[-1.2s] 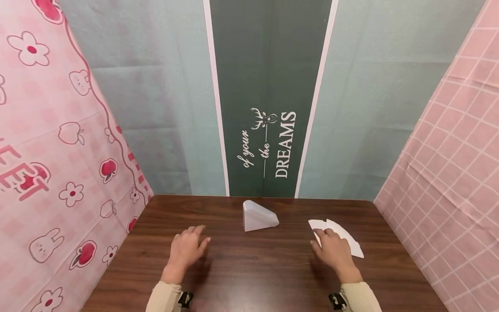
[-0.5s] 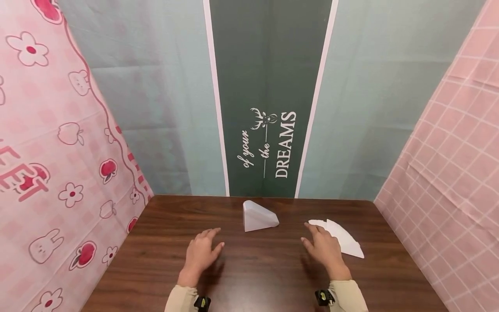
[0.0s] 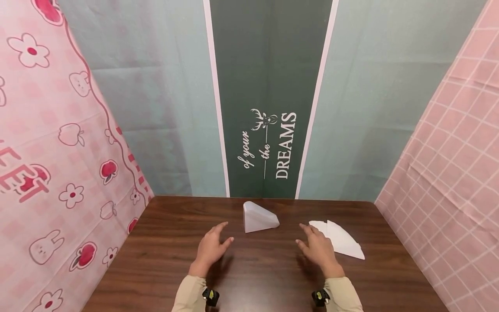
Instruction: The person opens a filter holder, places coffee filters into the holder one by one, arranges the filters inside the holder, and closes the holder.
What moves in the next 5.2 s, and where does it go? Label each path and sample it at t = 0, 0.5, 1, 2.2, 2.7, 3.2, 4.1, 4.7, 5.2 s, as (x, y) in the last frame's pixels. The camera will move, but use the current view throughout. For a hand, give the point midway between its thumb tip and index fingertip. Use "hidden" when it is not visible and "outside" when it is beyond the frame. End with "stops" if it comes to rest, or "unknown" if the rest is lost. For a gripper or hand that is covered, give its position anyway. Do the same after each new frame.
translucent plastic filter holder with hinged lid: (259, 218) (259, 218) (259, 218) (259, 217) (258, 218) (254, 214) (256, 223) (257, 235) (256, 241)
left hand: (234, 233) (243, 225) (246, 219) (253, 218) (253, 219) (248, 214) (249, 223) (250, 234) (249, 241)
right hand: (306, 235) (296, 233) (290, 229) (279, 223) (277, 223) (279, 215) (276, 228) (275, 240) (269, 243)

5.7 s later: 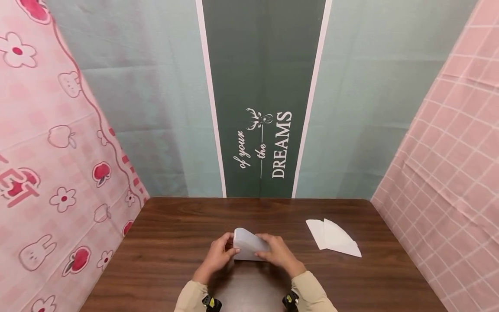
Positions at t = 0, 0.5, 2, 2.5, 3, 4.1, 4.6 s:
translucent plastic filter holder with hinged lid: (249, 245) (245, 247) (250, 246) (253, 247) (256, 247) (261, 247) (261, 247)
right hand: (260, 248) (255, 249) (267, 247) (275, 247) (283, 249) (289, 250) (298, 254)

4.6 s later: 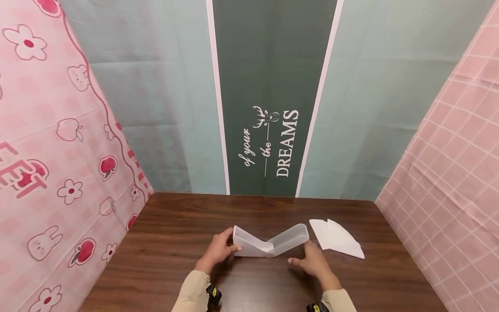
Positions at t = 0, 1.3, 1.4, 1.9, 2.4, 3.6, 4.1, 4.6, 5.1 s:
right hand: (300, 253) (341, 249) (342, 249) (348, 247) (352, 242) (358, 242) (363, 242) (365, 247) (364, 248)

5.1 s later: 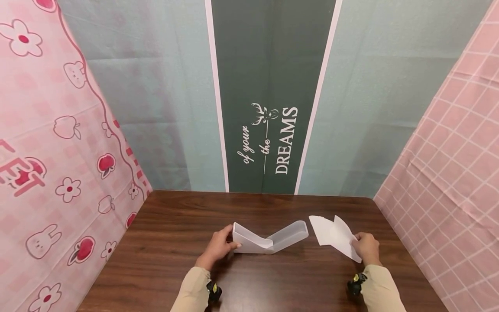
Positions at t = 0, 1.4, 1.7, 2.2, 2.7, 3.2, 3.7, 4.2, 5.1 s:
white paper coffee filter: (345, 238) (339, 216) (334, 214) (327, 209) (319, 207) (308, 207) (299, 210) (295, 211) (278, 213)
left hand: (244, 241) (244, 240) (245, 240) (244, 241) (244, 241) (244, 240) (244, 239) (242, 232) (240, 227)
right hand: (363, 244) (359, 224) (357, 220) (350, 214) (340, 212) (329, 211) (320, 212) (313, 213) (295, 214)

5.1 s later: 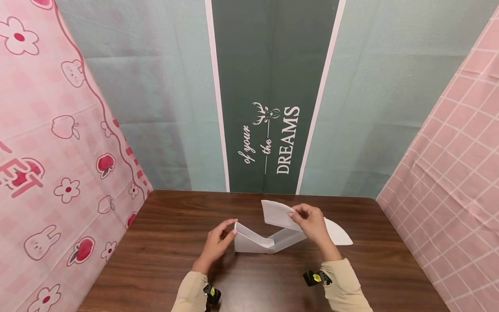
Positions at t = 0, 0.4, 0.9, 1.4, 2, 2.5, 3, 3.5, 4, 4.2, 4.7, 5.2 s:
white paper coffee filter: (279, 215) (271, 219) (264, 224) (258, 227) (252, 233) stops
right hand: (296, 216) (288, 219) (281, 222) (274, 226) (269, 231) (271, 232) (270, 233) (266, 236) (267, 236) (267, 236) (266, 235) (268, 241)

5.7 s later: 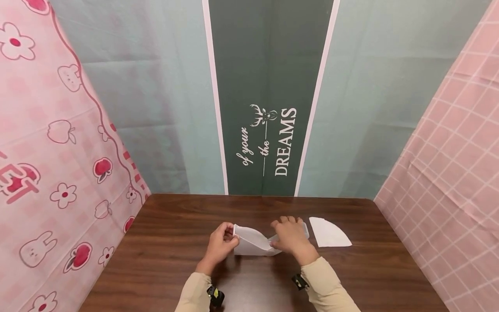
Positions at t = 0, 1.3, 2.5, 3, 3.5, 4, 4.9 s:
right hand: (276, 238) (306, 227) (324, 236) (329, 236) (333, 236) (339, 237) (343, 239)

